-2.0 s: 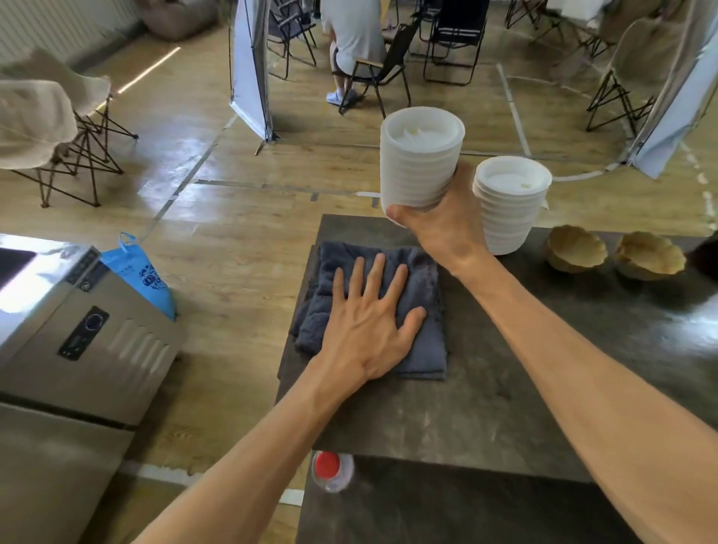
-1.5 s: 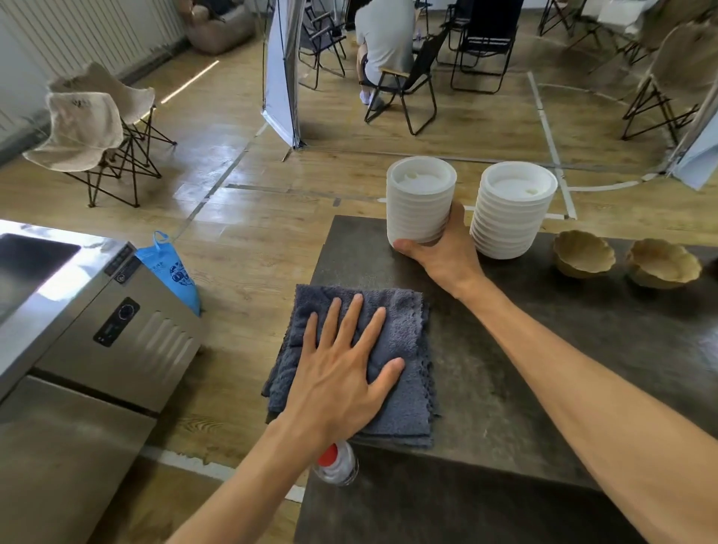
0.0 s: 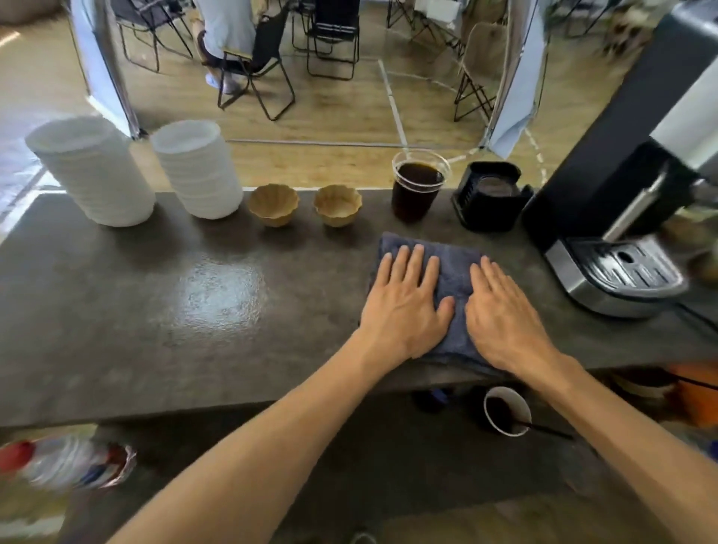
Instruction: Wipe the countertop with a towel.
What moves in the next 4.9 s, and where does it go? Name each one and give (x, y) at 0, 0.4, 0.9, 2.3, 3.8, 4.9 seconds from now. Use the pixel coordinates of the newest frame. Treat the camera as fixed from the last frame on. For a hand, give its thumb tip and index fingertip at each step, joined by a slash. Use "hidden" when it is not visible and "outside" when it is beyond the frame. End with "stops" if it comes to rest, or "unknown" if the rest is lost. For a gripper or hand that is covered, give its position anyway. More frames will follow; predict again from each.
blue-gray towel: (440, 301) (426, 326) (64, 343) (53, 281) (38, 401) (188, 278)
left hand: (451, 297)/(431, 256) (428, 332)/(415, 288) (47, 347)/(49, 295) outside (1, 426)/(34, 367) (172, 277)/(184, 252)
right hand: (471, 294)/(483, 263) (442, 324)/(458, 289) (64, 328)/(82, 280) (113, 287)/(75, 252) (35, 435)/(86, 369) (190, 292)/(213, 252)

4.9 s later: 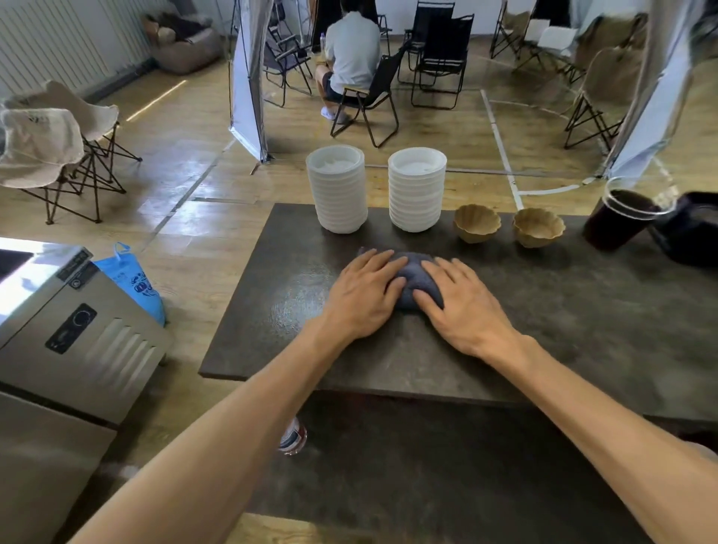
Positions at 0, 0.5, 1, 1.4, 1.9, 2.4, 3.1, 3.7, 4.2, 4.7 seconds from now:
blue-gray towel: (408, 280) (397, 356) (273, 336) (357, 352) (717, 385) outside outside outside outside outside
left hand: (400, 278)/(400, 258) (383, 354)/(391, 325) (251, 338)/(263, 312) (345, 356)/(347, 322) outside/(697, 338) outside outside outside outside outside
right hand: (417, 293)/(428, 260) (410, 365)/(423, 329) (272, 350)/(291, 306) (363, 369)/(371, 320) outside/(716, 349) outside outside outside outside outside

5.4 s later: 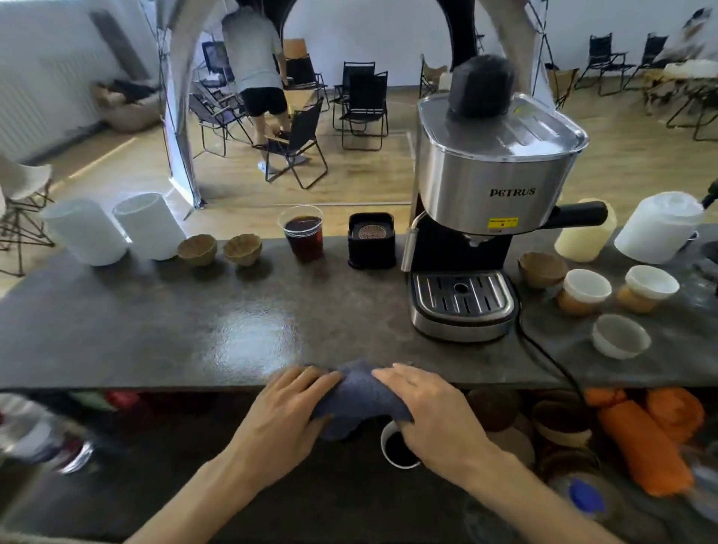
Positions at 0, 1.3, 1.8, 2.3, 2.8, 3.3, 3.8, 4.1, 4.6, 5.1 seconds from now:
blue-gray towel: (357, 397) (338, 358) (250, 312) (35, 358) outside (16, 308) (7, 323) stops
stack of white plastic lids: (88, 232) (88, 232) (88, 232) (88, 232) (88, 232) (88, 232) (88, 232) (84, 236) (251, 289) (267, 301)
left hand: (326, 422)/(341, 379) (322, 361)/(335, 335) (241, 308)/(254, 290) (24, 371)/(51, 343) outside/(8, 361) (12, 316)/(28, 294) (30, 228)/(61, 234) (18, 229)/(45, 227) (161, 273)/(208, 273) (56, 316)/(83, 307)
right hand: (402, 413)/(377, 373) (342, 370)/(354, 333) (250, 319)/(275, 290) (50, 373)/(80, 335) (9, 379)/(37, 341) (28, 315)/(52, 288) (71, 221)/(80, 220) (62, 222)/(50, 224) (259, 289)/(214, 277) (75, 308)/(91, 307)

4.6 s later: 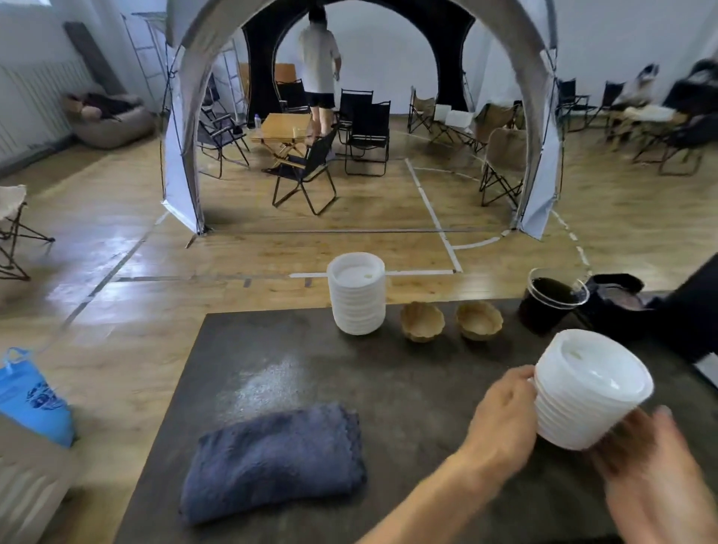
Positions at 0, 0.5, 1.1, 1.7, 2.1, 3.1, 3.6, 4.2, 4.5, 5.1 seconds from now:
blue-gray towel: (275, 460) (275, 460) (251, 346) (268, 416) (272, 325) (283, 324) (299, 409) (434, 485) (410, 492) (410, 492)
stack of white plastic lids: (588, 389) (566, 394) (566, 394) (566, 394) (566, 394) (566, 394) (566, 394) (566, 394) (566, 394) (323, 352)
left hand: (532, 386)/(548, 373) (358, 450)/(360, 425) (243, 346)/(241, 326) (255, 432)/(260, 397) (263, 331)/(263, 307) (274, 326)/(274, 303) (288, 423)/(287, 383) (447, 487)/(426, 423) (536, 387)/(513, 376) (288, 348)/(319, 353)
right hand: (655, 401)/(595, 387) (400, 439)/(385, 427) (255, 346)/(271, 320) (274, 423)/(288, 391) (278, 329)/(294, 305) (285, 329)/(304, 306) (309, 420)/(316, 374) (562, 510)/(540, 483) (672, 425)/(630, 413) (383, 349)/(348, 356)

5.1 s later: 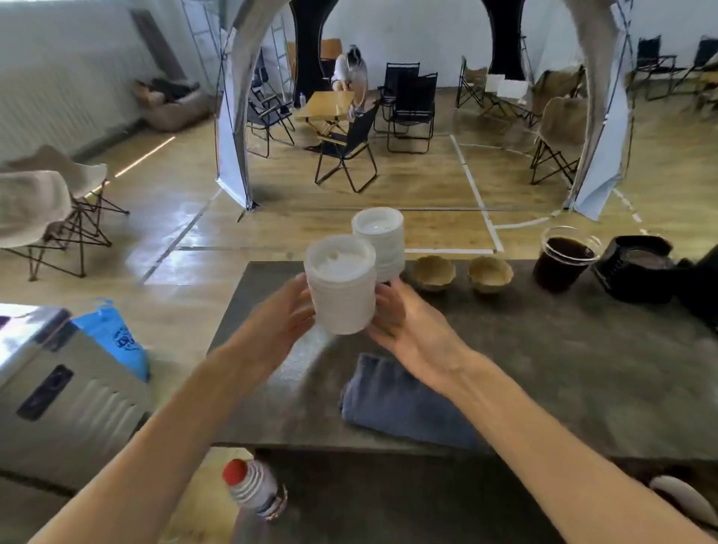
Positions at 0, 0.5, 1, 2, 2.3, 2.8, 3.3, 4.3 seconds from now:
stack of white plastic lids: (341, 284) (257, 254) stops
stack of white plastic lids: (380, 239) (380, 239) (380, 239) (311, 252) stops
tan fluted bowl: (433, 273) (433, 273) (433, 273) (433, 273) (433, 273) (433, 273) (466, 283) (685, 335)
left hand: (310, 273)/(336, 278) (233, 237)/(249, 245) (224, 283)/(236, 272) (302, 297)/(305, 259) (297, 311)/(296, 283) (415, 308)/(417, 280) (442, 298)/(463, 271) (543, 281)/(569, 264)
right hand: (389, 279)/(361, 286) (284, 237)/(272, 251) (364, 284)/(359, 282) (329, 293)/(323, 259) (376, 303)/(369, 280) (457, 278)/(461, 254) (493, 314)/(488, 272) (624, 343)/(610, 312)

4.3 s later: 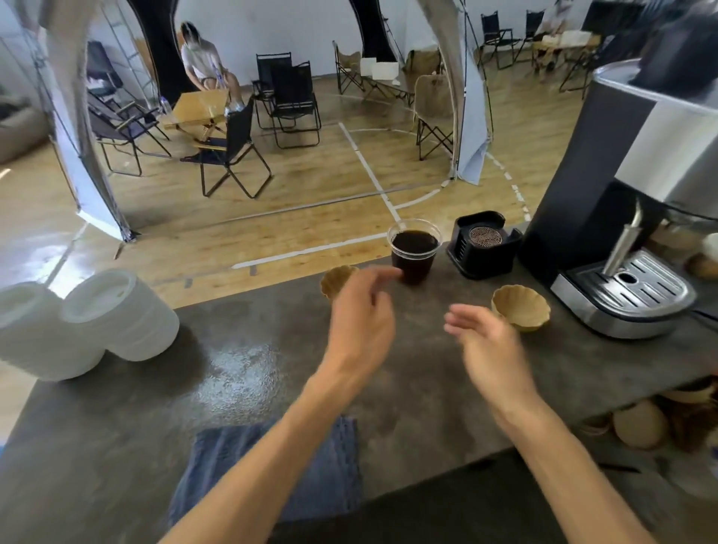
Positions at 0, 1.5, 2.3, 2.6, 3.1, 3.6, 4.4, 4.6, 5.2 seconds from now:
blue-gray towel: (267, 471) (280, 466) (287, 311) (285, 284) (336, 323) (309, 321) (245, 352) (257, 407) (260, 442)
left hand: (375, 294)/(397, 268) (288, 439)/(299, 407) (281, 315)/(280, 292) (279, 287)/(277, 270) (329, 340)/(326, 315) (303, 336)/(299, 311) (241, 366)/(238, 340) (251, 428)/(248, 391) (437, 410)/(436, 366)
right hand: (464, 336)/(450, 305) (305, 471)/(313, 433) (291, 314)/(294, 286) (286, 286)/(288, 266) (338, 336)/(346, 309) (316, 329)/(318, 298) (255, 361)/(256, 327) (268, 428)/(272, 386) (477, 416)/(459, 379)

